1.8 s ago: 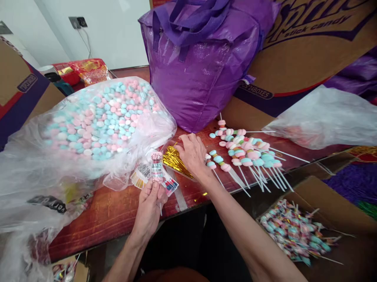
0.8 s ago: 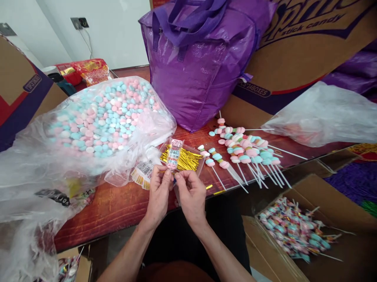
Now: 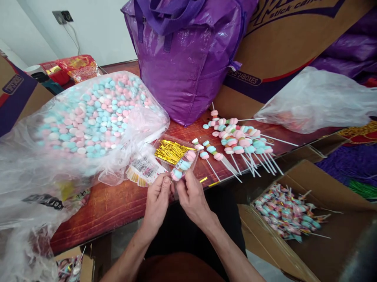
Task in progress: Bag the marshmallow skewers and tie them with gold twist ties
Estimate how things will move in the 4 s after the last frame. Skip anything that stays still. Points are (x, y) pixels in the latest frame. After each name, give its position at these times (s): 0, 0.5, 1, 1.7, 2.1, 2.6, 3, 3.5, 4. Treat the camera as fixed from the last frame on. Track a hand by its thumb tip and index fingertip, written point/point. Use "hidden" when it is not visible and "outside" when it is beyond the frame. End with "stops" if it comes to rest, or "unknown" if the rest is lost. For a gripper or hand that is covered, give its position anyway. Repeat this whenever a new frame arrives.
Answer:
bagged marshmallow skewer: (183, 165) (173, 158) (163, 211) (220, 178) hidden hidden hidden hidden hidden
gold twist tie: (173, 180) (170, 176) (190, 186) (219, 201) hidden hidden hidden hidden hidden
clear printed candy sleeve: hidden hidden hidden (151, 170) (154, 173) (174, 180) (183, 177) (177, 158) hidden
left hand: (173, 178)/(176, 186) (174, 176)/(170, 175) (152, 175)/(173, 186) (175, 185)/(180, 182) (155, 173)/(154, 176) (174, 179)/(179, 186) (178, 172)/(175, 176) (173, 150)/(170, 150) unknown
right hand: (179, 179)/(178, 183) (181, 183)/(169, 178) (178, 180)/(174, 185) (220, 212)/(214, 218) (215, 195)/(210, 190) (183, 178)/(184, 184) (194, 175)/(194, 190) (220, 146)/(218, 148) (230, 163)/(225, 165)

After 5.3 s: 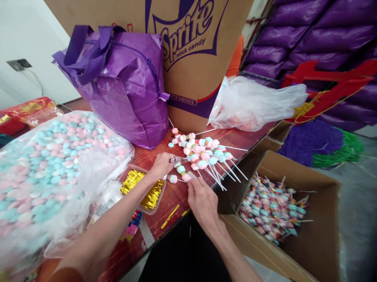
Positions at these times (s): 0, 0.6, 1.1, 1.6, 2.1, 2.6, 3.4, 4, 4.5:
clear printed candy sleeve: (176, 160) (170, 148) (170, 144) (156, 152) (157, 155) (160, 156) (141, 150) (146, 205) (149, 217)
marshmallow skewer: (170, 179) (167, 176) (165, 173) (170, 169) (167, 171) (164, 170) (162, 164) stops
left hand: (176, 163)/(177, 165) (169, 151)/(172, 153) (169, 150)/(169, 151) (160, 160)/(157, 160) (161, 161)/(158, 163) (163, 161)/(157, 166) (153, 150)/(153, 157) (147, 199)/(149, 194) (142, 202)/(142, 200)
right hand: (192, 183)/(188, 184) (195, 180)/(192, 181) (182, 182)/(180, 182) (182, 183)/(180, 188) (179, 182)/(177, 186) (175, 180)/(172, 187) (178, 188)/(178, 188) (173, 202)/(171, 216) (167, 215)/(167, 214)

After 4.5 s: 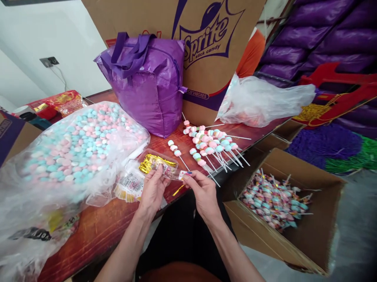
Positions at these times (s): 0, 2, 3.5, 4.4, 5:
clear printed candy sleeve: (170, 172) (237, 188) (244, 189) (200, 199) (155, 177)
right hand: (182, 175)/(182, 177) (250, 200)/(243, 202) (255, 200)/(248, 202) (218, 197)/(213, 209) (185, 163)/(182, 174)

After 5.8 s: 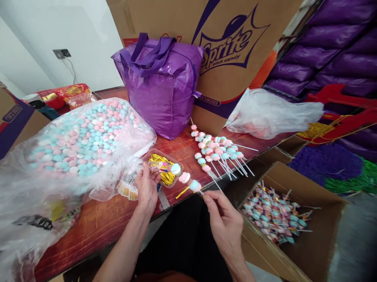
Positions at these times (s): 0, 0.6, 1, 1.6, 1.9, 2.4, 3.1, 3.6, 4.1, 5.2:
clear printed candy sleeve: (156, 166) (159, 171) (159, 171) (161, 170) (160, 171) (161, 171) (164, 173) (161, 171) (163, 172) (143, 183)
marshmallow skewer: (185, 178) (184, 185) (178, 181) (171, 182) (171, 182) (171, 183) (172, 179) (168, 180) (164, 174) (143, 183)
left hand: (147, 160)/(149, 168) (155, 162)/(155, 166) (153, 163)/(158, 168) (166, 168)/(166, 170) (163, 167)/(165, 169) (160, 166)/(164, 169) (170, 171)/(174, 176) (166, 170)/(171, 176) (171, 175)/(174, 178) (154, 196)/(161, 192)
right hand: (207, 196)/(203, 199) (211, 199)/(206, 201) (200, 198)/(195, 202) (183, 200)/(181, 206) (184, 200)/(181, 206) (185, 199)/(181, 204) (187, 196)/(181, 198) (181, 199)/(175, 200) (178, 194)/(171, 187) (155, 196)/(156, 213)

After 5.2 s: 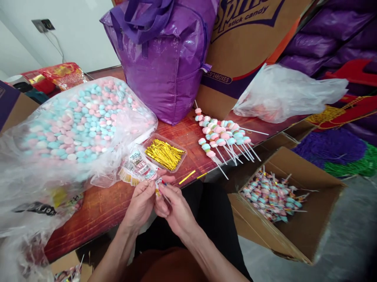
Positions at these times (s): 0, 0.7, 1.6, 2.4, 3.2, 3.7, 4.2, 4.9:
clear printed candy sleeve: (144, 169) (139, 155) (173, 156) (196, 162) (212, 158) (235, 183) (278, 187) hidden
marshmallow skewer: (144, 169) (139, 155) (173, 156) (196, 162) (212, 158) (235, 183) (278, 187) hidden
gold twist tie: hidden hidden (168, 173) (188, 178) (208, 180) (232, 201) (271, 198) hidden
left hand: (157, 182)/(163, 177) (144, 168)/(145, 175) (169, 172)/(166, 173) (190, 177)/(188, 174) (209, 176)/(207, 174) (233, 192)/(231, 202) (202, 174)/(204, 173) (160, 174)/(156, 177)
right hand: (158, 182)/(159, 198) (174, 154)/(172, 154) (167, 173)/(171, 176) (195, 178)/(194, 181) (214, 181)/(206, 185) (248, 199)/(237, 204) (270, 200)/(259, 200) (175, 197)/(175, 190)

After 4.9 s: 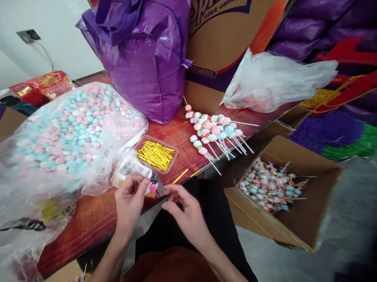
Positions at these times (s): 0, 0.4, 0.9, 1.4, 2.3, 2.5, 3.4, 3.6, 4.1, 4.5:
clear printed candy sleeve: (139, 176) (186, 182) (193, 177) (187, 172) (172, 156) (166, 155) (156, 154) (155, 156) stops
marshmallow skewer: (198, 145) (198, 145) (198, 145) (198, 145) (201, 146) (200, 145) (188, 163) (186, 168) stops
left hand: (149, 178)/(146, 182) (180, 181)/(185, 190) (185, 171)/(184, 175) (179, 167)/(175, 170) (162, 150)/(160, 155) (156, 151)/(155, 155) (146, 151)/(146, 155) stops
right hand: (165, 201)/(166, 193) (193, 179)/(192, 187) (205, 179)/(199, 193) (199, 176)/(195, 186) (211, 157)/(210, 157) (211, 157)/(211, 155) (206, 177)/(200, 177) (206, 179)/(199, 180) stops

